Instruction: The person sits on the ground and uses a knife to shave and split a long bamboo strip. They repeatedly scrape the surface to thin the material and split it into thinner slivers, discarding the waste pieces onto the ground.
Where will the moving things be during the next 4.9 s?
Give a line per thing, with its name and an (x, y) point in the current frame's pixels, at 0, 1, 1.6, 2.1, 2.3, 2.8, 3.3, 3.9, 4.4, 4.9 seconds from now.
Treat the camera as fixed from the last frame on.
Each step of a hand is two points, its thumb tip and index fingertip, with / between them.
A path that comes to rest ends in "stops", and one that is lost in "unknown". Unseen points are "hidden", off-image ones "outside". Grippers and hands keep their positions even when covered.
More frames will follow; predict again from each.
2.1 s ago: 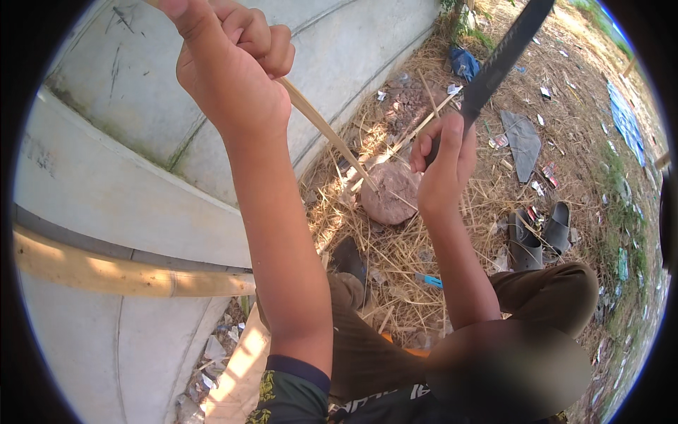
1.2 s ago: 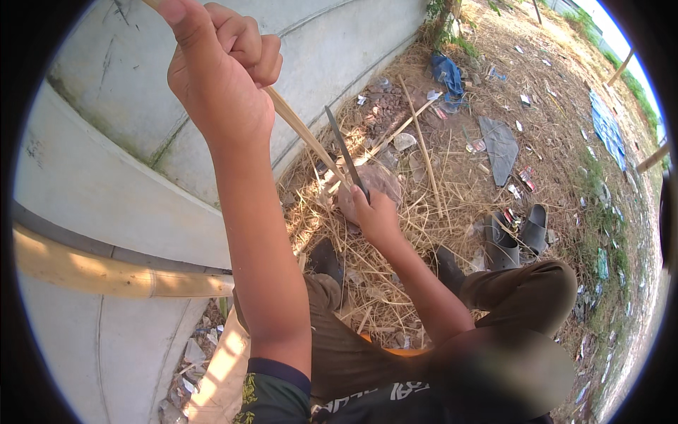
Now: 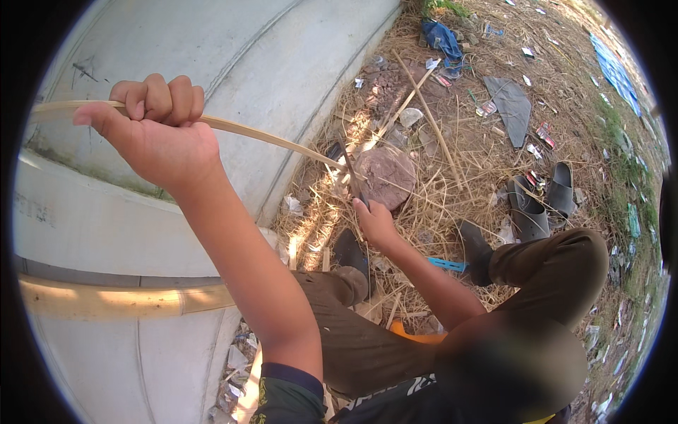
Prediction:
long bamboo strip: (228, 126) (240, 109) (211, 133) (172, 163) (168, 185) (164, 187) (163, 188) stops
large black knife: (355, 182) (355, 193) (376, 208) (391, 218) (385, 216) (362, 247) (386, 229) (384, 227) (370, 226) (371, 215)
left hand: (67, 123)/(138, 118) (75, 90)/(153, 96) (76, 133)/(131, 121) unknown
right hand: (359, 195)/(362, 210) (358, 216)/(365, 228) (374, 227)/(375, 241) (385, 231)/(389, 241) (381, 230)/(386, 237) (371, 253)/(379, 256) (378, 235)/(379, 245) (375, 234)/(375, 247) (368, 233)/(367, 247) (367, 230)/(364, 248)

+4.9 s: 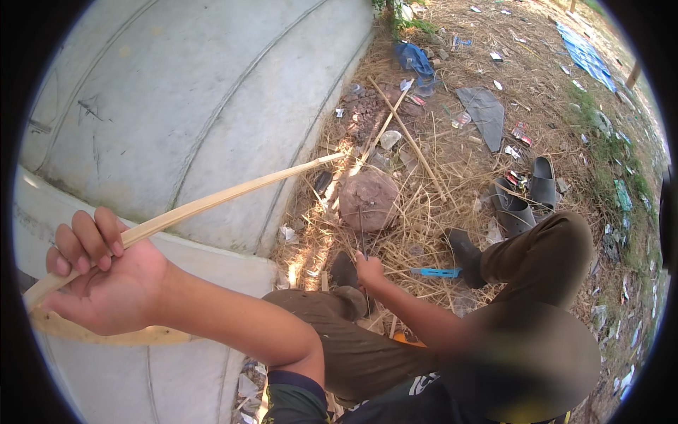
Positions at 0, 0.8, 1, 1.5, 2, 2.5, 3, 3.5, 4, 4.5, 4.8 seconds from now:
long bamboo strip: (178, 214) (177, 212) (180, 213) (173, 209) (212, 195) (247, 181) (243, 181) (232, 198) (235, 198) (239, 193) (238, 189)
large black knife: (362, 235) (365, 232) (364, 234) (344, 249) (381, 219) (363, 215) (357, 207) (368, 219) (360, 204) (346, 209) (356, 226)
left hand: (46, 300)/(72, 261) (42, 301)/(69, 257) (41, 303)/(68, 259) (40, 295)/(73, 244) (179, 187)/(227, 186) (175, 172)/(237, 181) (170, 178)/(231, 185) (162, 200)/(220, 203) (142, 194)/(203, 202) (147, 193)/(207, 198) (142, 185)/(202, 191)
right hand: (359, 250)/(359, 267) (362, 248)/(360, 264) (360, 249)/(361, 264) (342, 258)/(346, 270) (383, 239)/(392, 258) (374, 230)/(373, 255) (365, 240)/(364, 257) (370, 229)/(373, 251) (365, 229)/(367, 251) (354, 239)/(360, 262) (359, 236)/(358, 253)

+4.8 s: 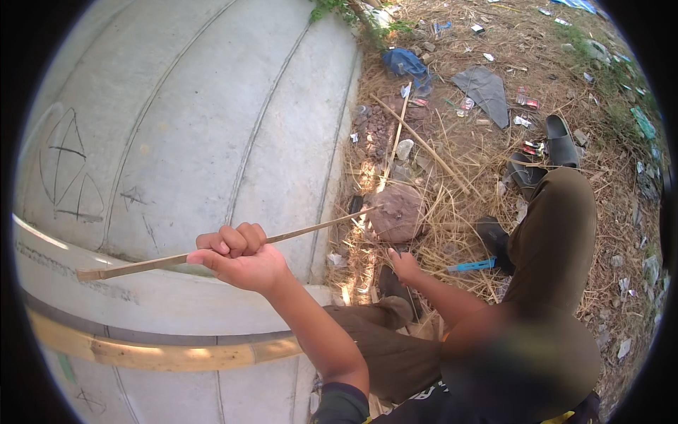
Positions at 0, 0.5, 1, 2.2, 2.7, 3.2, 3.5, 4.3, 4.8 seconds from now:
long bamboo strip: (244, 246) (247, 253) (251, 262) (249, 247) (241, 248) (227, 264) (227, 254) (227, 243) (220, 249)
large black knife: (386, 242) (366, 233) (346, 229) (372, 231) (353, 169) (318, 194) (351, 218) (367, 213) (355, 213)
left hand: (185, 256)/(224, 251) (168, 280)/(207, 272) (169, 291)/(207, 283) (171, 279)/(205, 263) (172, 270)/(208, 262) (176, 284)/(209, 274) (184, 268)/(220, 258) (192, 255)/(240, 241) (186, 258)/(235, 245)
right hand: (390, 250)/(394, 266) (369, 247)/(378, 267) (357, 244)/(370, 262) (375, 247)/(381, 259) (360, 196)/(363, 220) (343, 227)/(351, 251) (365, 239)/(368, 260) (371, 220)/(377, 244) (372, 231)/(383, 259)

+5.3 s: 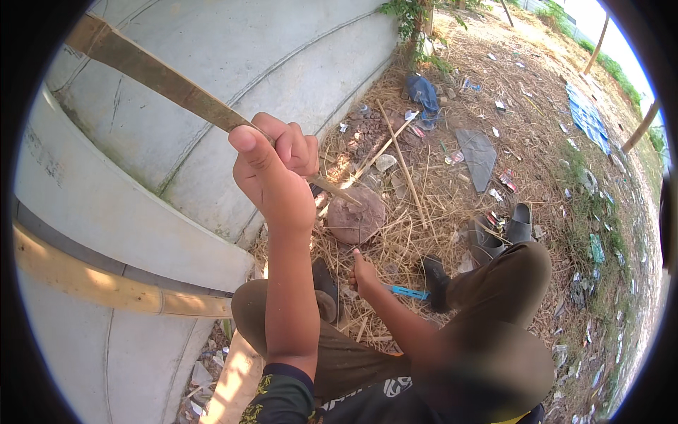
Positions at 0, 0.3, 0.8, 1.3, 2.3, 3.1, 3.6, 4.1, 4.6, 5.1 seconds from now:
long bamboo strip: (265, 140) (261, 158) (238, 184) (321, 196) (316, 171) (288, 176) (353, 169) (498, 155) (508, 159) (519, 162)
large black knife: (359, 238) (347, 230) (359, 243) (449, 173) (417, 207) (408, 239) stops
blue utility knife: (408, 293) (408, 293) (408, 293) (408, 293) (408, 293) (429, 255) (460, 190) (569, 187) (575, 192) (576, 191)
left hand: (220, 138)/(275, 159) (186, 136)/(239, 157) (139, 159)/(188, 189) (137, 215)/(174, 219) (129, 222)/(158, 224) (143, 236)/(169, 223) (194, 190)/(233, 149) (274, 146)/(241, 153) (248, 144)/(234, 137) (260, 152)/(254, 149)
right hand: (357, 249)/(356, 268) (337, 237)/(339, 257) (348, 252)/(348, 266) (452, 157)/(444, 194) (410, 217)/(415, 234) (397, 281)/(403, 277) (455, 128)/(426, 132) (567, 144)/(552, 161) (560, 142)/(547, 160) (556, 141)/(543, 162)

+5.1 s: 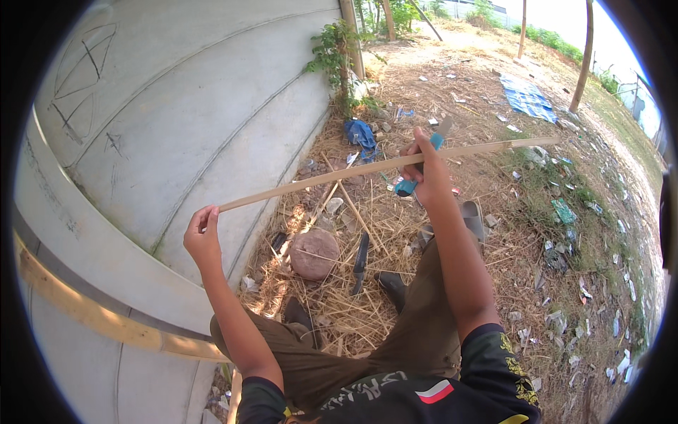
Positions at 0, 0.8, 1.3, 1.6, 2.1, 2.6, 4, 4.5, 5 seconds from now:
long bamboo strip: (392, 163) (400, 165) (392, 182) (400, 195) (338, 202) (347, 204) (338, 243) (339, 243) (332, 245)
blue utility knife: (424, 161) (421, 160) (419, 171) (422, 181) (357, 203) (374, 178) (409, 155) (411, 166) (430, 156)
left hand: (215, 209)/(212, 208) (229, 222)/(227, 225) (284, 237)/(282, 246) (352, 267)/(348, 284) (334, 256)/(336, 272) (339, 265)/(340, 282) (311, 373)/(311, 389) (312, 381)/(315, 392) (322, 380)/(326, 390)
right hand: (421, 132)/(417, 154) (412, 135)/(411, 156) (405, 145)/(414, 161) (425, 128)/(426, 151) (361, 204)/(366, 205) (375, 180)/(376, 182) (400, 152)/(400, 156) (376, 159)/(373, 168) (374, 150)/(376, 151)

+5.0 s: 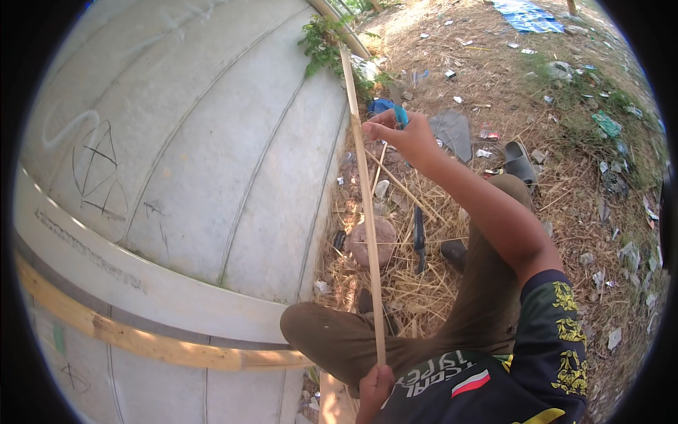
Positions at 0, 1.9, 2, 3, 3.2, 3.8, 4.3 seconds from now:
long bamboo strip: (371, 233) (368, 261) (367, 262) (372, 260) (426, 274) (350, 259) (354, 256)
blue utility knife: (402, 117) (383, 204) (381, 205) (383, 144) (434, 104) (371, 204) (364, 182)
left hand: (385, 368)/(391, 378) (368, 234)/(375, 251) (367, 234)/(374, 252) (375, 241)/(382, 262) (413, 288)/(422, 308) (348, 248)/(361, 256) (353, 248)/(365, 258)
right hand: (365, 130)/(370, 130) (383, 209)/(386, 204) (382, 207)/(385, 203) (391, 146)/(393, 145) (431, 115)/(438, 116) (369, 205)/(370, 198) (363, 171)/(366, 171)

